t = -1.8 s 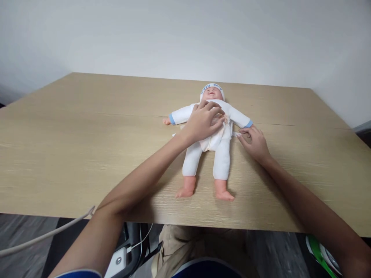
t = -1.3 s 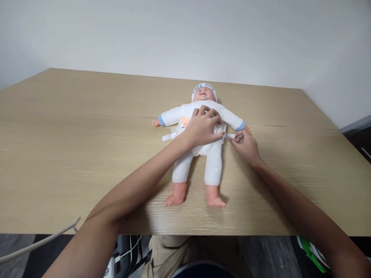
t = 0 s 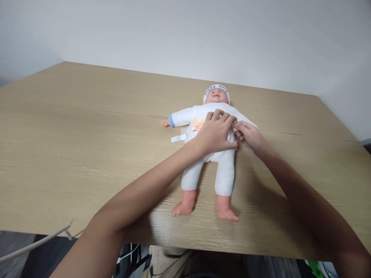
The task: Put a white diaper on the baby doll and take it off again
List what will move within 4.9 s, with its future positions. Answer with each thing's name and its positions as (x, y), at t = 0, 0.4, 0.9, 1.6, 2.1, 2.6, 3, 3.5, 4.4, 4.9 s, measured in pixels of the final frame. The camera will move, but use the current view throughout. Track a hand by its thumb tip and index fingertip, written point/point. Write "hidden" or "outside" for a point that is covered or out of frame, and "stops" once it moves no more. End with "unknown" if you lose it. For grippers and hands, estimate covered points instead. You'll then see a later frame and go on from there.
left hand: (235, 141)/(236, 123) (235, 141)/(237, 124) (240, 143)/(236, 124) (180, 137)/(176, 132) (179, 143)/(177, 139) (180, 132)/(180, 128) (189, 123)/(188, 119) (199, 121)/(201, 116) (200, 122)/(198, 118) (200, 121)/(196, 120)

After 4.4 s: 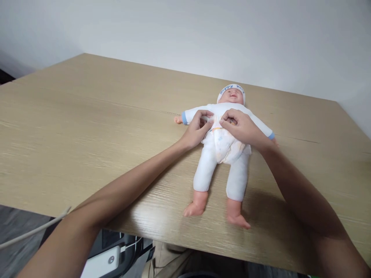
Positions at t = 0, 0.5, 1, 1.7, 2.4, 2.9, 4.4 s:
left hand: (214, 122)/(211, 117) (215, 121)/(209, 119) (220, 126)/(216, 123) (219, 127)/(217, 124) (212, 142)/(229, 127) (216, 138)/(230, 127) (224, 159)/(220, 158)
right hand: (221, 122)/(224, 127) (221, 122)/(225, 127) (215, 120)/(226, 127) (222, 124)/(228, 124) (257, 120)/(251, 113) (245, 150)/(240, 125) (229, 174)/(230, 163)

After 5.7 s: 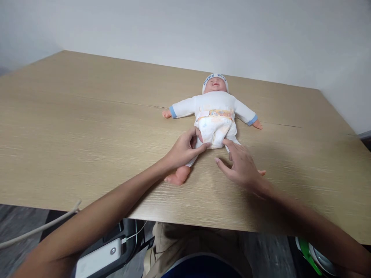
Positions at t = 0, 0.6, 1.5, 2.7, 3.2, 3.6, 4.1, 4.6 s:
left hand: (210, 144)/(201, 142) (205, 145)/(197, 136) (207, 142)/(205, 142) (204, 129)/(205, 135) (203, 125)/(205, 135) (204, 128)/(205, 135) (208, 142)/(201, 144) unknown
right hand: (217, 158)/(219, 144) (220, 151)/(220, 147) (221, 148)/(231, 141) (216, 142)/(216, 140) (216, 141)/(218, 145) (214, 143)/(222, 151) (213, 150)/(219, 151) (215, 152)/(219, 151)

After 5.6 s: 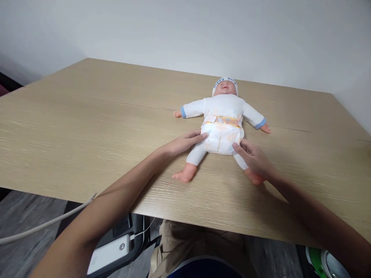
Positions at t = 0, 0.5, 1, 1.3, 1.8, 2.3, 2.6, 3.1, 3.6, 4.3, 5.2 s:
right hand: (232, 144)/(237, 153) (245, 133)/(249, 153) (237, 138)/(230, 141) (237, 136)/(230, 138) (232, 141)/(230, 146) (222, 145)/(227, 150) (223, 146)/(223, 146) (223, 148)/(225, 149) (222, 150)/(227, 153) (223, 156)/(229, 153) (225, 152)/(229, 151)

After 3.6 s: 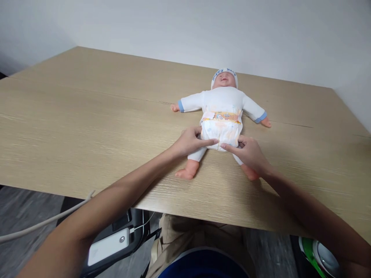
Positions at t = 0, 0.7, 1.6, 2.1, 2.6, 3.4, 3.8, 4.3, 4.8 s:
baby doll in white suit: (222, 118) (222, 118) (222, 118) (222, 118) (223, 119) (230, 131) outside outside outside
white diaper with orange waistband: (221, 130) (221, 131) (221, 129) (222, 129) (222, 129) (232, 146) outside outside outside
left hand: (219, 143)/(206, 143) (212, 150)/(211, 141) (209, 129)/(210, 132) (197, 130)/(200, 120) (196, 109)/(191, 100) (209, 121)/(204, 116) outside outside outside
right hand: (221, 145)/(226, 148) (222, 151)/(228, 148) (224, 147)/(228, 145) (244, 149)/(249, 128) (251, 123)/(254, 107) (252, 119)/(251, 112) (295, 262)/(270, 217) (236, 242)/(230, 226) (249, 253)/(248, 253)

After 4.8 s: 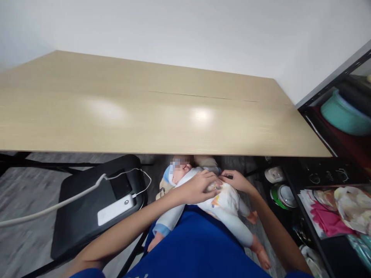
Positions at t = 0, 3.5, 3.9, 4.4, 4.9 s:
baby doll in white suit: (209, 196) (193, 200) (192, 201) (187, 209) (193, 203)
white diaper with orange waistband: (222, 201) (215, 168) (204, 158) (204, 158) hidden
left hand: (220, 193)/(221, 188) (223, 216)/(229, 207) (219, 216)/(225, 201) (166, 219)/(158, 207) (161, 198)/(147, 179)
right hand: (218, 177)/(220, 181) (218, 157)/(213, 158) (198, 175)/(194, 168) (192, 174)/(187, 171) (211, 160)/(206, 151)

